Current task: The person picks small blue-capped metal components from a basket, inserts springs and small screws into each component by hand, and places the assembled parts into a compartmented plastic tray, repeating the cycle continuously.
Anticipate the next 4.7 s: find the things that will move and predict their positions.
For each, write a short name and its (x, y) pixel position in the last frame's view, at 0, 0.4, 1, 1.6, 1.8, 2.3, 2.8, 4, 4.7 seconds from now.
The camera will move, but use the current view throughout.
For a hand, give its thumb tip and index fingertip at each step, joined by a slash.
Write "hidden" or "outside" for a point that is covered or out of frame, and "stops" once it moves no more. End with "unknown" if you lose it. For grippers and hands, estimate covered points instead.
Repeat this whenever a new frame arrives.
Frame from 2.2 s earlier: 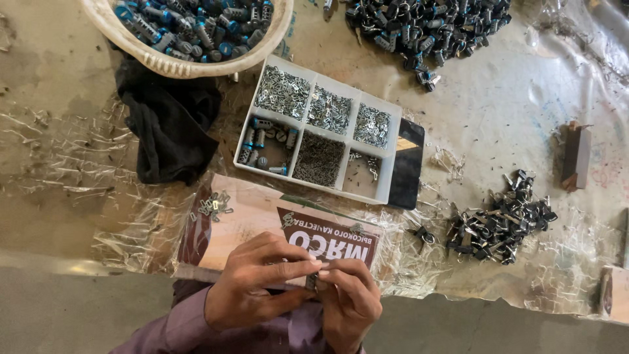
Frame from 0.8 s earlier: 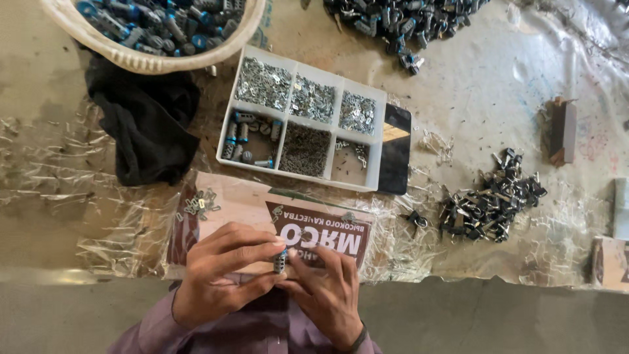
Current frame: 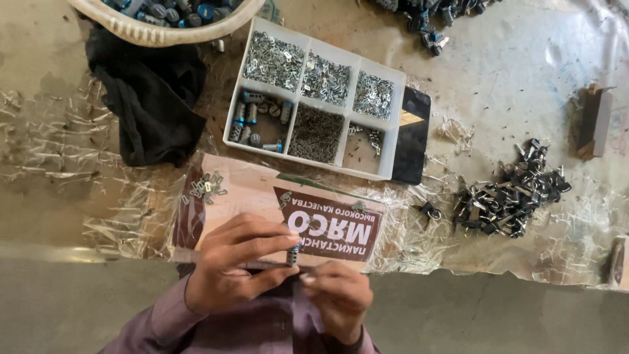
grey lock cylinder with blue cap: (293, 254) (300, 263) (302, 262) (299, 254) (307, 256) (309, 260) (321, 265) (318, 259) (282, 237)
left hand: (291, 269)/(292, 238) (297, 279)/(298, 245) (297, 276)/(299, 249) (297, 269)/(298, 238) (304, 274)/(305, 243) (302, 274)/(306, 243) (316, 282)/(322, 250) (312, 274)/(315, 244) (285, 254)/(278, 222)
right hand: (301, 279)/(305, 273) (314, 261)/(320, 253) (313, 256)/(318, 243) (310, 288)/(313, 281) (326, 261)/(332, 253) (315, 261)/(322, 256) (339, 252)/(353, 234) (322, 266)/(333, 264) (297, 238)/(308, 218)

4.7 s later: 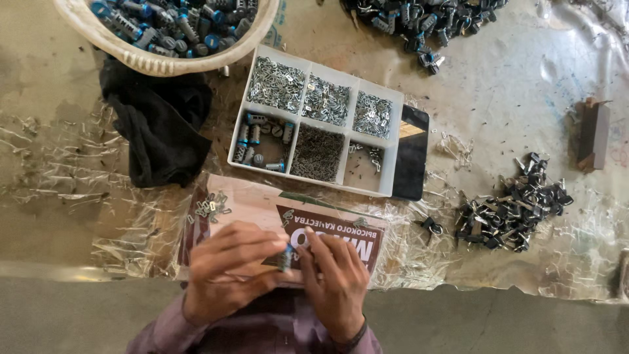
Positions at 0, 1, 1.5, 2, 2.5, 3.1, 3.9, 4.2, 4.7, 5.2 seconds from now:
grey lock cylinder with blue cap: (285, 258) (311, 270) (308, 269) (312, 276) (313, 270) (322, 275) (320, 280) (322, 278) (328, 272) (321, 250)
left hand: (288, 274)/(281, 243) (305, 282)/(308, 255) (303, 284)/(306, 254) (309, 290)/(311, 261) (310, 286)/(314, 255) (314, 290)/(319, 260) (314, 296)/(318, 266) (317, 294)/(317, 262) (314, 283)/(328, 262) (316, 257)/(323, 241)
right hand: (300, 257)/(311, 236) (332, 271)/(340, 267) (317, 276)/(319, 272) (335, 261)/(354, 243) (319, 280)/(355, 241) (345, 296)/(347, 289) (332, 288)/(333, 282) (327, 283)/(330, 278) (337, 283)/(337, 262) (423, 235)/(436, 228)

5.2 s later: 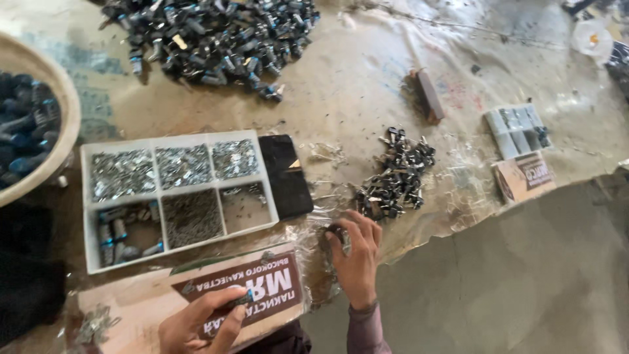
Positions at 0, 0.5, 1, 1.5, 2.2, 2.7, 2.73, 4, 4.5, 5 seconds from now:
grey lock cylinder with blue cap: (241, 299) (247, 296) (240, 291) (237, 303) (226, 301) (219, 309) (219, 309) (218, 320) (208, 322) (207, 313)
black-headed keys on a ring: (337, 233) (277, 290) (267, 279) (248, 295) (250, 290) (242, 300) (243, 300) (244, 298) (223, 302) (225, 297)
left hand: (240, 307)/(239, 289) (237, 301)/(238, 289) (236, 297)/(235, 284) (229, 315)/(228, 301) (222, 314)/(213, 291) (222, 318)/(213, 300) (222, 319)/(214, 301) (221, 329)/(213, 308) (218, 331)/(199, 298) (212, 324)/(193, 292)
right hand: (332, 235)/(339, 223) (274, 299)/(277, 284) (272, 284)/(270, 275) (250, 293)/(248, 285) (251, 295)/(249, 281) (239, 308)/(237, 292) (239, 308)/(237, 292) (247, 326)/(247, 311) (225, 325)/(213, 315) (222, 319)/(207, 309)

